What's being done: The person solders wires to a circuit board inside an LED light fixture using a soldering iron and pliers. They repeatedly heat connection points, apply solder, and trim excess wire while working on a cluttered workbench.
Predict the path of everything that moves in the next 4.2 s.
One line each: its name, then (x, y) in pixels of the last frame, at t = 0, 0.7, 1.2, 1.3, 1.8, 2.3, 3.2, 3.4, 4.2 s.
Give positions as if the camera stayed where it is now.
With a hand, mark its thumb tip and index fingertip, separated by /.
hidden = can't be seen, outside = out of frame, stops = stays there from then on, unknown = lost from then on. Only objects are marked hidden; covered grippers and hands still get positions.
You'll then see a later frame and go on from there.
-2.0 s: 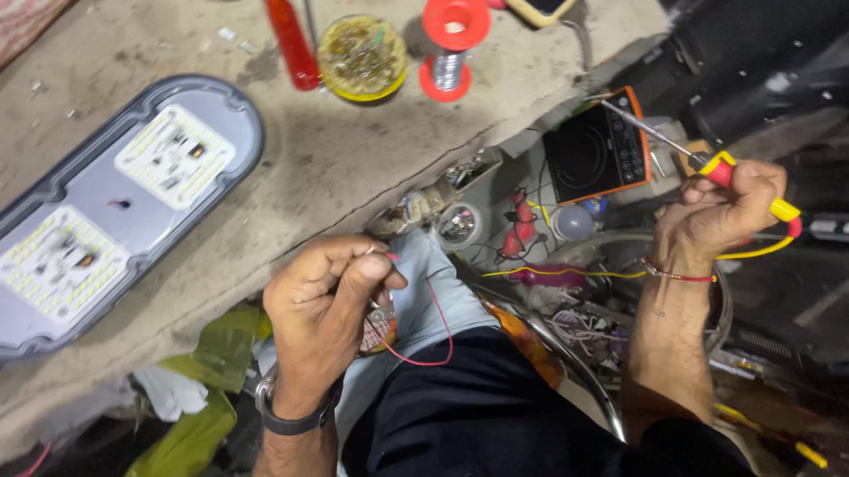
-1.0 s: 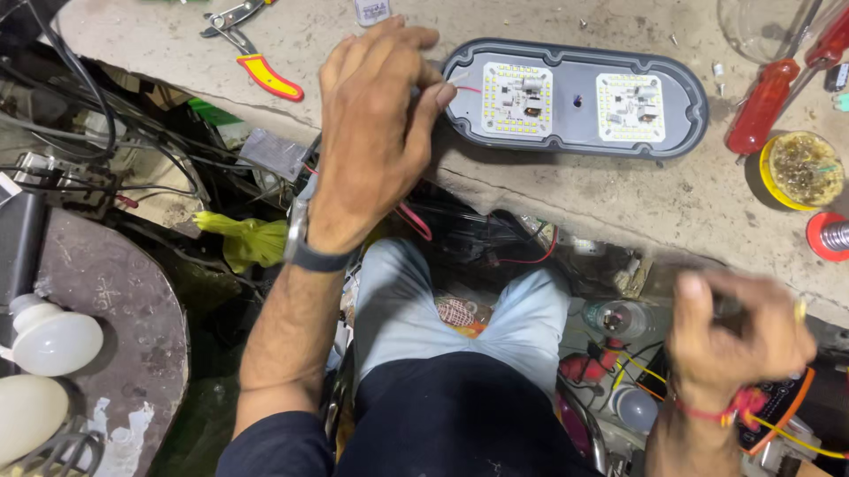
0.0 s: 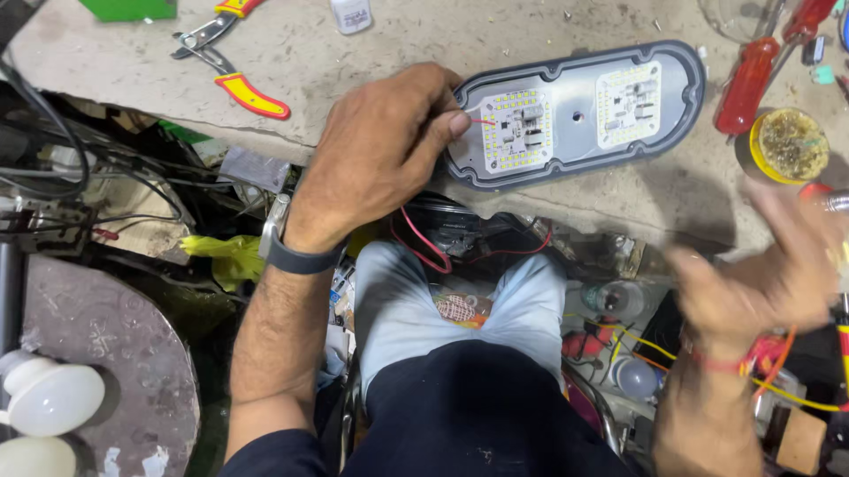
grey LED street light fixture: (553, 122) (555, 121) (553, 122) (554, 124) (561, 114) (547, 107) (547, 102) (546, 100) (537, 100)
yellow and red soldering iron: (844, 338) outside (838, 319) (809, 287) (734, 334) (630, 240) (606, 238) (592, 244) (572, 252)
red and white wire pair: (422, 241) (432, 210) (440, 227) (442, 226) (476, 251) (473, 251) (475, 249) (478, 250) (496, 248)
left hand: (458, 121)/(446, 105) (466, 101)/(447, 107) (465, 119)/(442, 124) (464, 120)/(442, 125) (463, 148)/(447, 148) (464, 156)/(445, 154) (466, 157)/(448, 154) (469, 161)/(449, 155) (472, 173)/(443, 134)
right hand: (662, 245)/(761, 188) outside (832, 353)/(842, 332) (796, 314)/(807, 300) (748, 361)/(752, 345) (659, 268)/(659, 268) (626, 268)/(647, 257) (603, 265)/(634, 260) (603, 282)/(594, 272)

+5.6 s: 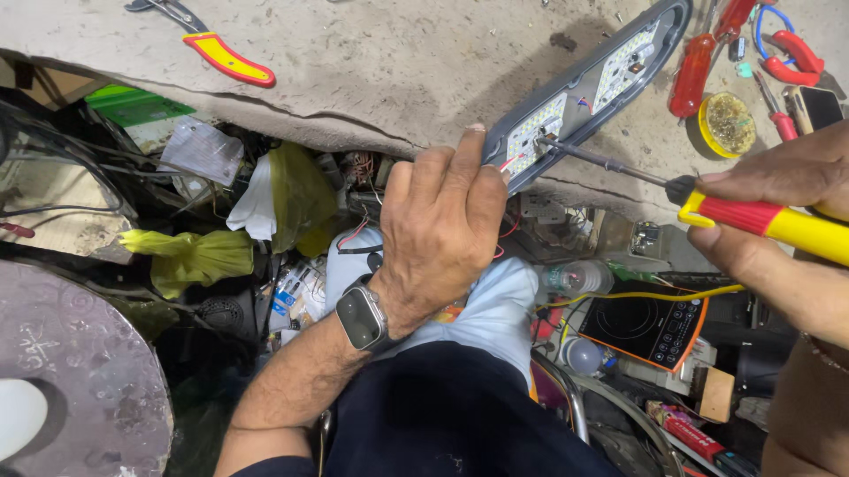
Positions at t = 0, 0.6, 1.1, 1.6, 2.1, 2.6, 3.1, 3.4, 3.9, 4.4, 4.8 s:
grey LED street light fixture: (565, 117) (565, 111) (566, 112) (600, 107) (603, 114) (598, 105) (590, 102) stops
yellow and red soldering iron: (696, 197) (685, 182) (685, 175) (706, 203) (724, 226) (708, 232) (683, 239) (655, 244) (639, 235) (631, 237) (622, 242)
red and white wire pair: (499, 248) (502, 245) (504, 243) (511, 238) (530, 228) (547, 232) (552, 225) (548, 221) (549, 224) (543, 227) (545, 232)
left hand: (491, 187)/(483, 172) (498, 180)/(484, 173) (497, 173)/(484, 166) (507, 120)/(500, 104) (554, 113)/(536, 104) (546, 140)/(532, 129) (536, 145)/(519, 136) (536, 144)/(519, 139) (533, 145)/(519, 136) (529, 150)/(516, 143) (532, 152)/(517, 143)
right hand: (705, 225)/(724, 195) (701, 214)/(698, 171) (687, 209)/(683, 165) unknown

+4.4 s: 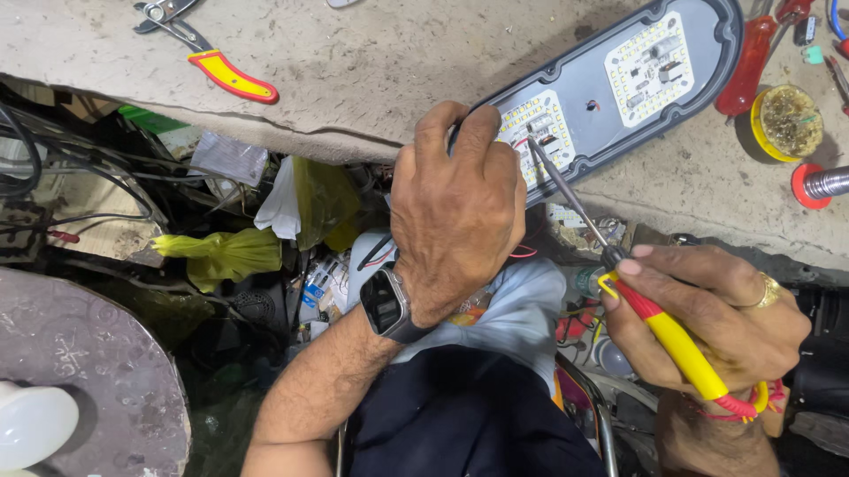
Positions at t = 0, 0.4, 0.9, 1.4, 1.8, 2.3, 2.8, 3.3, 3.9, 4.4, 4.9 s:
grey LED street light fixture: (568, 118) (569, 120) (569, 123) (573, 122) (577, 125) (579, 132) (572, 130) stops
yellow and red soldering iron: (618, 265) (609, 270) (620, 273) (654, 276) (692, 262) (687, 280) (658, 282) (645, 292) (676, 287) (656, 279) (630, 267)
red and white wire pair: (524, 250) (526, 255) (527, 256) (526, 254) (524, 256) (523, 253) (511, 263) (513, 257) (525, 257) stops
left hand: (508, 168)/(494, 161) (512, 169)/(495, 161) (513, 166)/(498, 158) (513, 169)/(500, 163) (528, 174)/(531, 157) (529, 177)/(519, 170) (517, 175)/(521, 158) (510, 177)/(519, 146) (517, 144)/(528, 127) (519, 149)/(537, 131) (512, 155)/(529, 136)
right hand: (609, 279)/(625, 267) (605, 286)/(616, 272) (615, 291)/(634, 276) (643, 300)/(680, 287) (671, 293)/(713, 277) (672, 309)/(722, 295) (648, 311)/(684, 301) (630, 314)/(672, 308) (681, 322)/(713, 292) (655, 305)/(679, 292) (625, 282)/(657, 273)

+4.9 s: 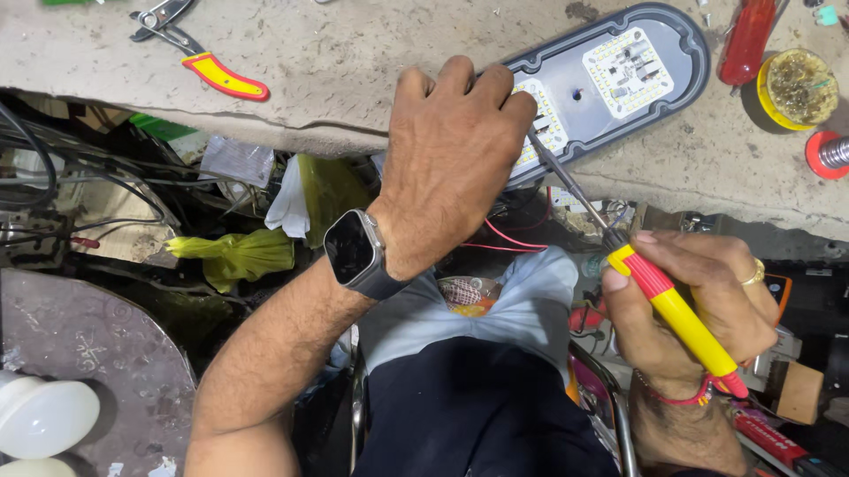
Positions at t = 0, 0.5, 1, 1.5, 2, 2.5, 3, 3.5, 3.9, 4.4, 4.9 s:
grey LED street light fixture: (556, 109) (555, 107) (555, 107) (554, 111) (553, 110) (555, 109) (547, 112) (515, 117) (536, 112) stops
yellow and red soldering iron: (618, 246) (622, 238) (622, 232) (612, 234) (614, 241) (654, 254) (782, 334) outside outside (845, 299) (845, 299)
red and white wire pair: (508, 237) (504, 235) (505, 235) (500, 238) (502, 241) (505, 244) (501, 249) (504, 236) (504, 236) (487, 247) (617, 195)
left hand: (492, 137)/(507, 116) (499, 133)/(509, 115) (499, 128)/(506, 115) (500, 130)/(505, 112) (495, 134)/(506, 111) (493, 136)/(506, 113) (503, 131)/(505, 119) (494, 186)/(469, 146) (483, 279)/(430, 237) (494, 266)/(466, 221) (511, 290)/(509, 229)
right hand: (614, 262)/(647, 250) (618, 257)/(651, 242) (615, 244)/(651, 227) (611, 258)/(626, 226) (602, 270)/(630, 236) (649, 279)/(684, 262) (799, 368)/(818, 347) outside (821, 276)/(794, 265) (510, 275)/(535, 232) (573, 182)/(578, 109)

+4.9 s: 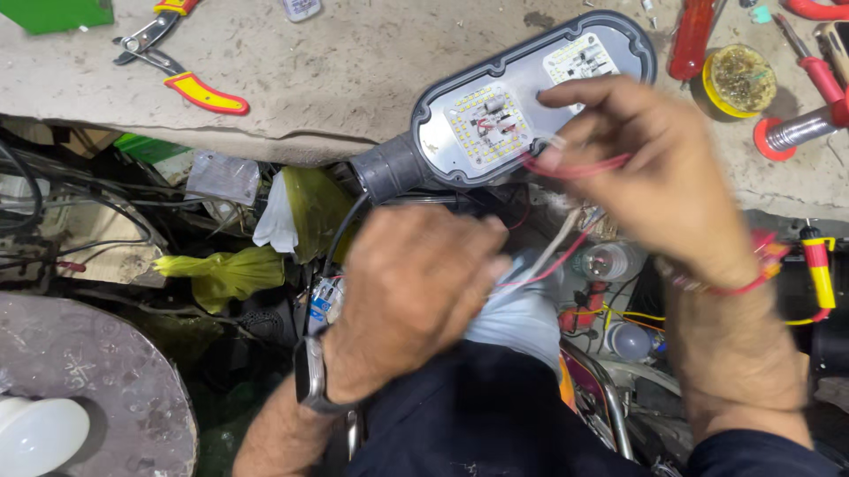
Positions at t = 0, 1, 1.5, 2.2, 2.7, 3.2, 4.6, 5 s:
grey LED street light fixture: (520, 106) (492, 108) (485, 102) (494, 98) (485, 100) stops
red and white wire pair: (590, 170) (643, 58) (566, 119) (586, 75) (589, 101) (585, 129) (520, 103) (519, 95)
left hand: (500, 267)/(493, 207) (481, 118)/(489, 88) (496, 100)/(494, 86) (470, 70)/(478, 52) (476, 90)/(490, 77) (484, 92)/(490, 80) (465, 90)/(465, 63) (473, 92)/(457, 62)
right hand: (551, 163)/(549, 95) (635, 50)/(620, 49) (581, 101)/(626, 31) (568, 75)/(554, 63) (543, 76)/(535, 52) (627, 134)/(600, 109) (532, 109)/(550, 102) (531, 90)/(554, 82)

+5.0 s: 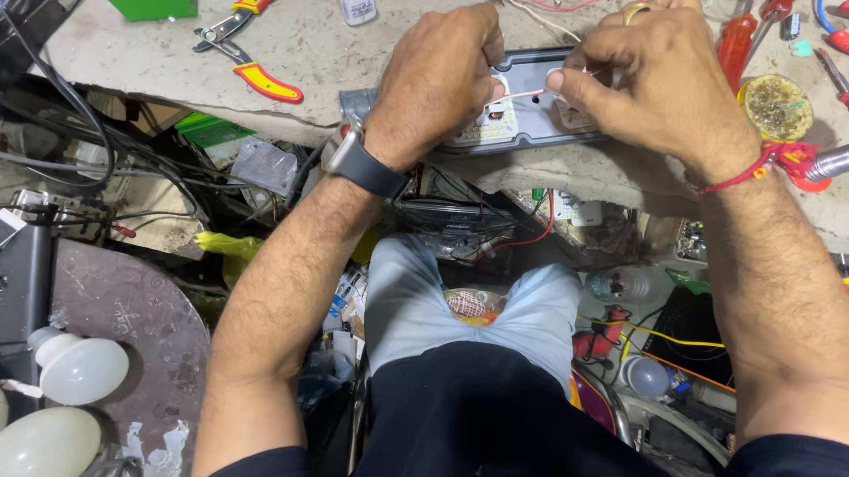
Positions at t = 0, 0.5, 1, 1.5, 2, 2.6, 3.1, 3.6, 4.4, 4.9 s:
grey LED street light fixture: (513, 102) (511, 102) (517, 99) (520, 99) (508, 97) (513, 92) (486, 89) (412, 99) (522, 91) (535, 88)
red and white wire pair: (547, 89) (553, 88) (558, 94) (553, 90) (561, 34) (612, 35) (533, 66) (594, 57) (715, 40) (646, 79)
yellow and red wire stripper: (245, 50) (245, 50) (245, 50) (245, 50) (245, 50) (245, 50) (245, 50) (245, 50) (269, 61) hidden
left hand: (504, 85)/(491, 56) (521, 79)/(513, 73) (528, 91)/(514, 85) (529, 95)/(517, 82) (526, 89)/(515, 74) (525, 86)/(519, 66) (484, 81)/(496, 66) (497, 82)/(489, 47) (555, 96)/(551, 79) (535, 79)/(536, 62)
right hand: (558, 85)/(581, 81) (570, 91)/(578, 88) (567, 99)/(575, 91) (562, 89)/(570, 83) (600, 25)/(576, 13) (647, 51)/(651, 20) (548, 66)/(548, 46) (225, 94)/(159, 31) (322, 85)/(293, 30) unknown

